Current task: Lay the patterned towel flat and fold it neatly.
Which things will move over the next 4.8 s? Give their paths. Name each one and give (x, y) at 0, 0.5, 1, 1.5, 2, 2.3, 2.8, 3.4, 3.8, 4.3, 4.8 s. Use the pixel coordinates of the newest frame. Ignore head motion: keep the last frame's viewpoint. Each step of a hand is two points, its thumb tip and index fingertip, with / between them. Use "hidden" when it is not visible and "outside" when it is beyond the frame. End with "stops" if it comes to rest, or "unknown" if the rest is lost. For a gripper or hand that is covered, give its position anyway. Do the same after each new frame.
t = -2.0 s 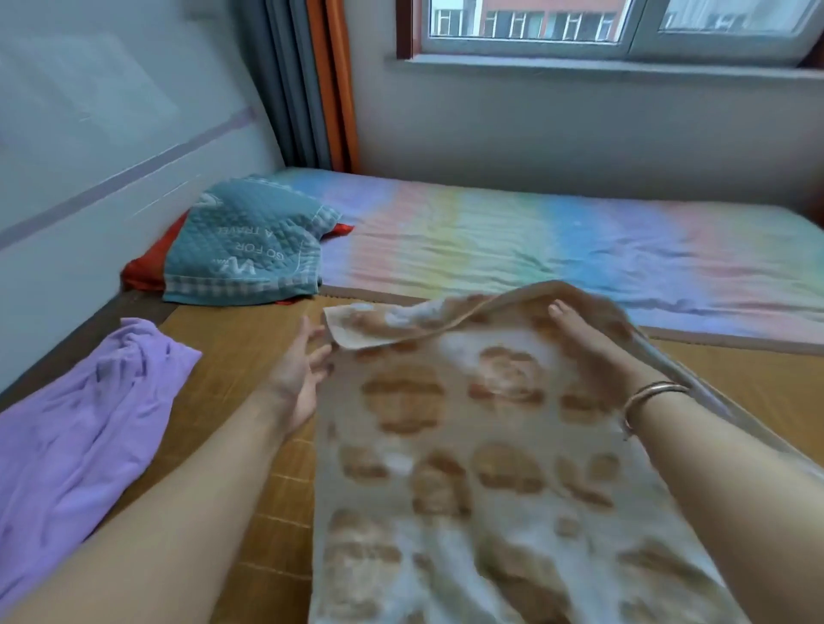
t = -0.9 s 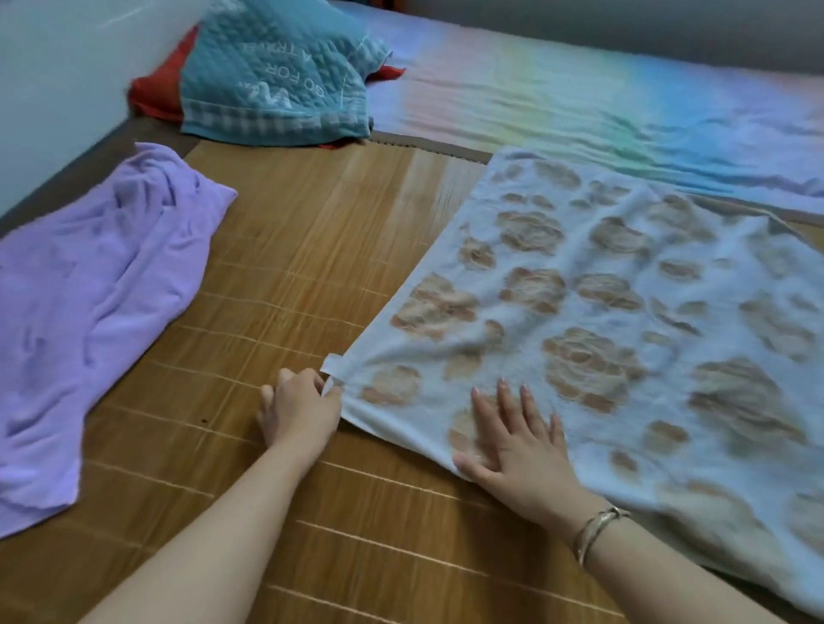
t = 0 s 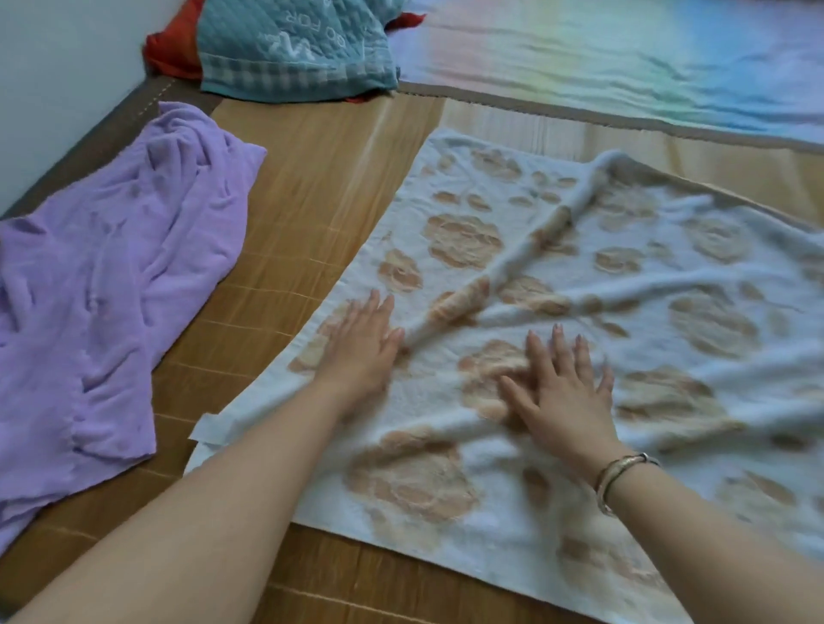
white and tan floral towel: (579, 354) (624, 370) outside outside outside outside outside outside outside outside outside
left hand: (400, 325)/(389, 293) (469, 329)/(448, 283) outside outside outside outside outside outside outside outside outside
right hand: (505, 375)/(532, 328) (573, 380)/(589, 330) outside outside outside outside outside outside outside outside outside

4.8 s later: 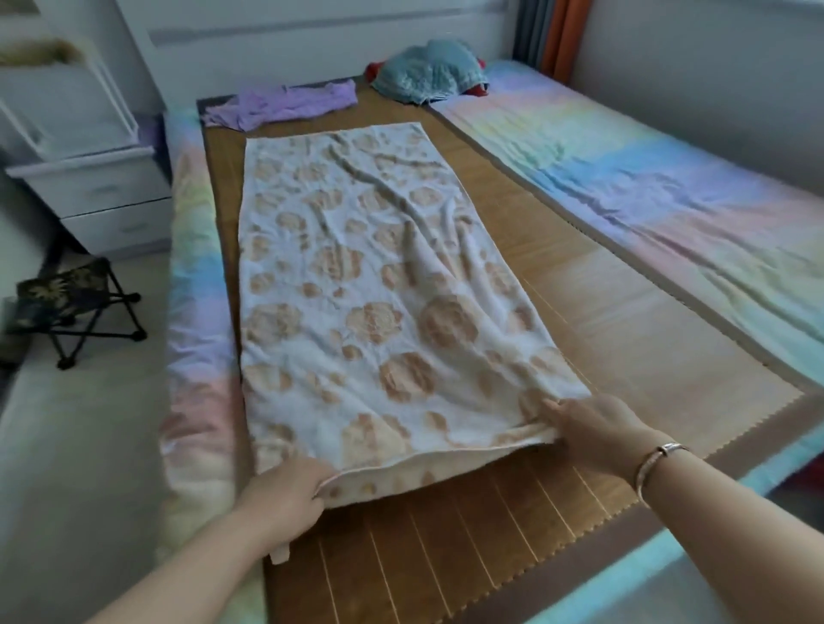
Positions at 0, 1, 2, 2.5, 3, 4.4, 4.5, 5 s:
white and tan floral towel: (373, 277) (354, 287) (104, 75) (55, 9) (161, 4) (305, 145) stops
left hand: (316, 486)/(320, 496) (257, 458)/(278, 429) (48, 107)/(68, 136) outside outside (265, 137)/(261, 138) stops
right hand: (556, 428)/(536, 401) (511, 464)/(494, 455) (268, 93)/(263, 101) outside outside (348, 124)/(353, 125) (349, 126)/(354, 128) (321, 130)/(330, 120)

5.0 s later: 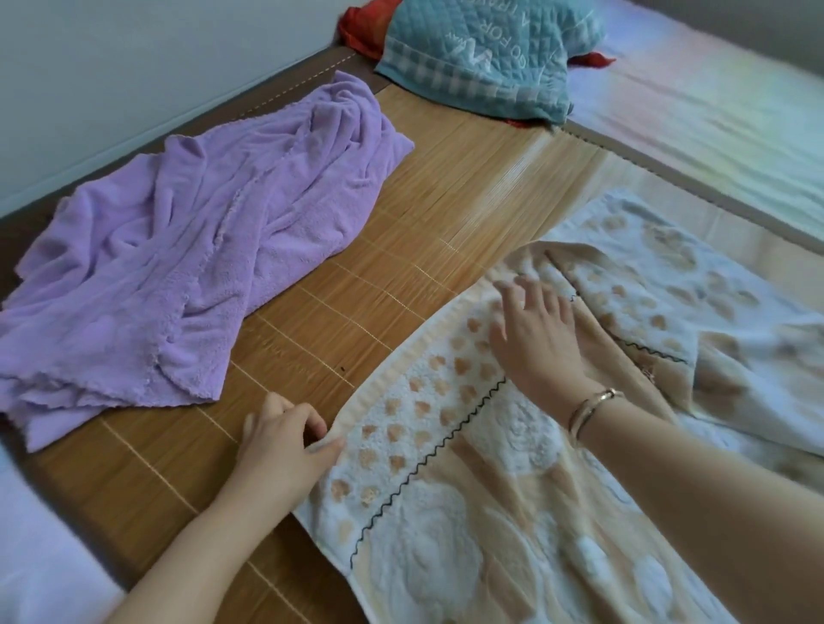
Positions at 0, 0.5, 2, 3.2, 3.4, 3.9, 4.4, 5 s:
white and tan floral towel: (566, 450) (601, 500) outside outside outside outside outside outside
left hand: (342, 429)/(323, 432) (315, 451)/(281, 427) outside outside outside outside outside outside
right hand: (496, 319)/(500, 275) (514, 442)/(521, 379) outside outside outside outside outside outside

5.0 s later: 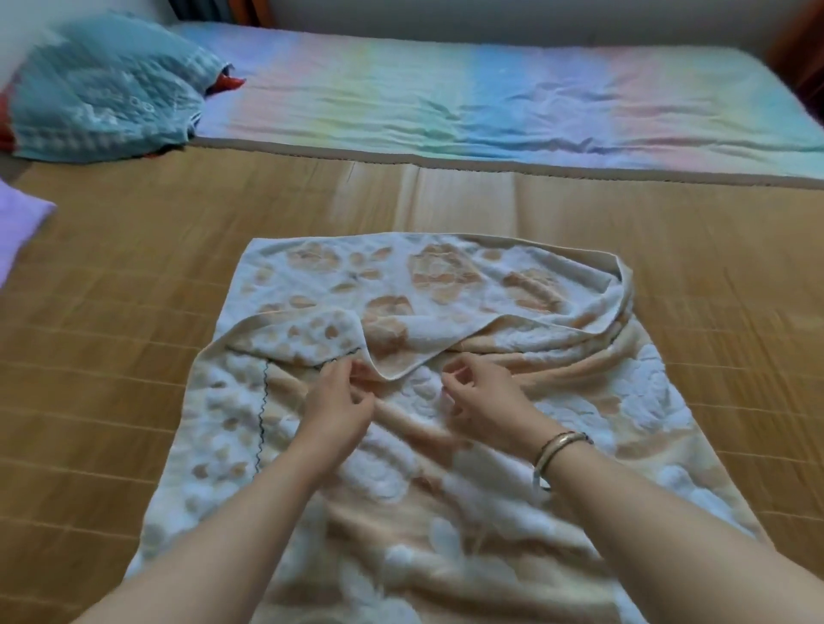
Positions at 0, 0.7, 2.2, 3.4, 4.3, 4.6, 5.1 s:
white and tan floral towel: (425, 450) (354, 339) (415, 353) (513, 352) (450, 339) (438, 335) (456, 353)
left hand: (368, 389)/(370, 369) (231, 278)/(229, 272) (434, 278)/(440, 257) (566, 254)/(572, 227) (414, 256)/(415, 251) (399, 219)/(396, 219) (419, 250)/(421, 238)
right hand: (442, 372)/(441, 372) (314, 299)/(313, 296) (562, 273)/(563, 252) (647, 257)/(640, 276) (486, 245)/(475, 231) (486, 222)/(479, 215) (513, 275)/(512, 248)

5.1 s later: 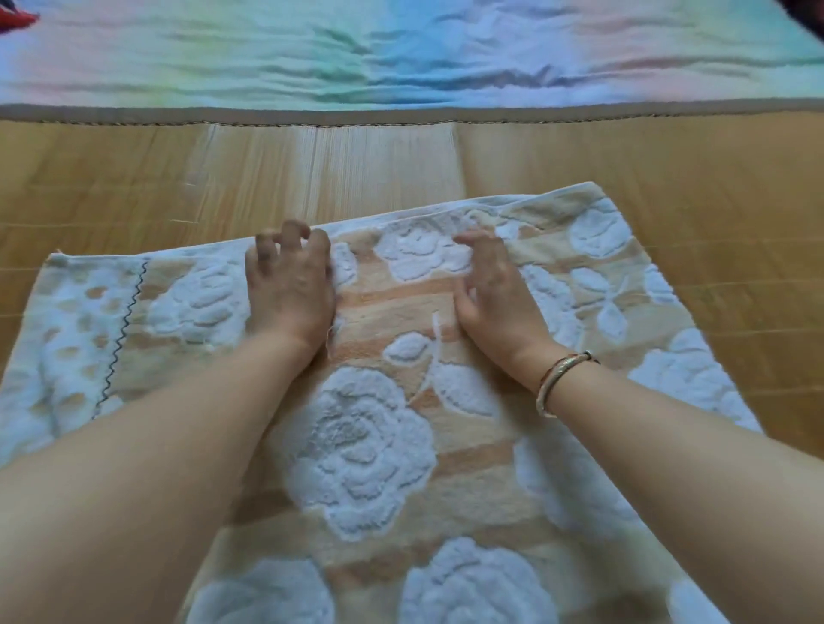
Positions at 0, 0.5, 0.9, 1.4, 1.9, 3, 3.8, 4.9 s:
white and tan floral towel: (393, 418) (499, 502) (553, 589) outside outside outside outside outside
left hand: (314, 261)/(317, 241) (817, 444)/(731, 393) (743, 453)/(745, 435) (206, 594)/(235, 442) outside outside outside outside/(172, 568)
right hand: (463, 285)/(457, 242) outside outside outside unknown

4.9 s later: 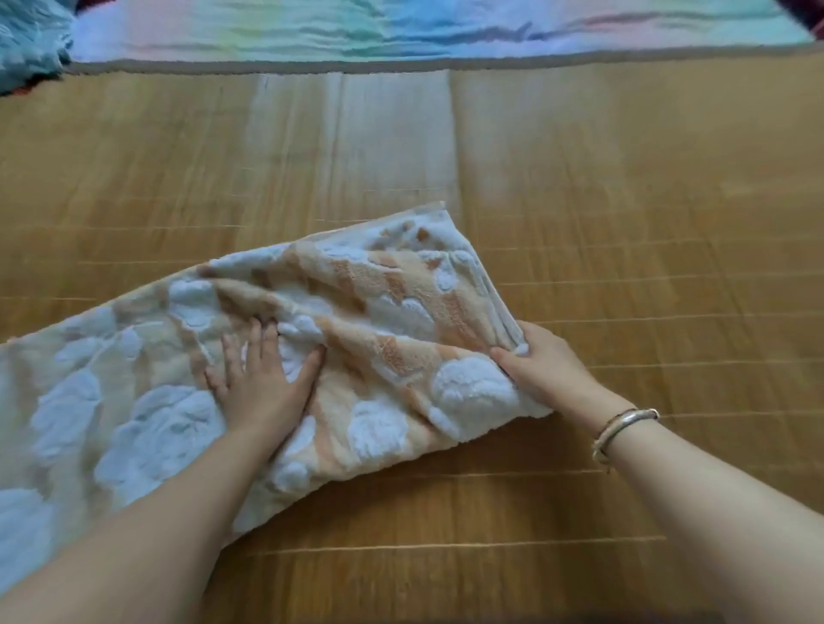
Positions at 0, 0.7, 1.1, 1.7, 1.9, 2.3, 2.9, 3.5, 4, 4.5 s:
white and tan floral towel: (245, 380) (528, 420) (543, 418) (588, 414) (568, 412) (557, 417) (514, 415) (442, 506) (463, 464) (460, 467)
left hand: (319, 346)/(265, 316) (615, 367)/(606, 321) (647, 355)/(656, 324) (666, 292)/(667, 290) (677, 324)/(676, 282) (744, 425)/(724, 363) (369, 535)/(381, 440) (264, 465)/(251, 467) (324, 358)/(328, 316) (567, 451)/(559, 384)
right hand: (489, 346)/(487, 339) (794, 473)/(806, 485) (790, 414)/(796, 432) outside (816, 368)/outside (804, 482)/outside (534, 566)/(524, 471) (540, 578)/(548, 596) (553, 425)/(555, 402) (708, 455)/(727, 467)

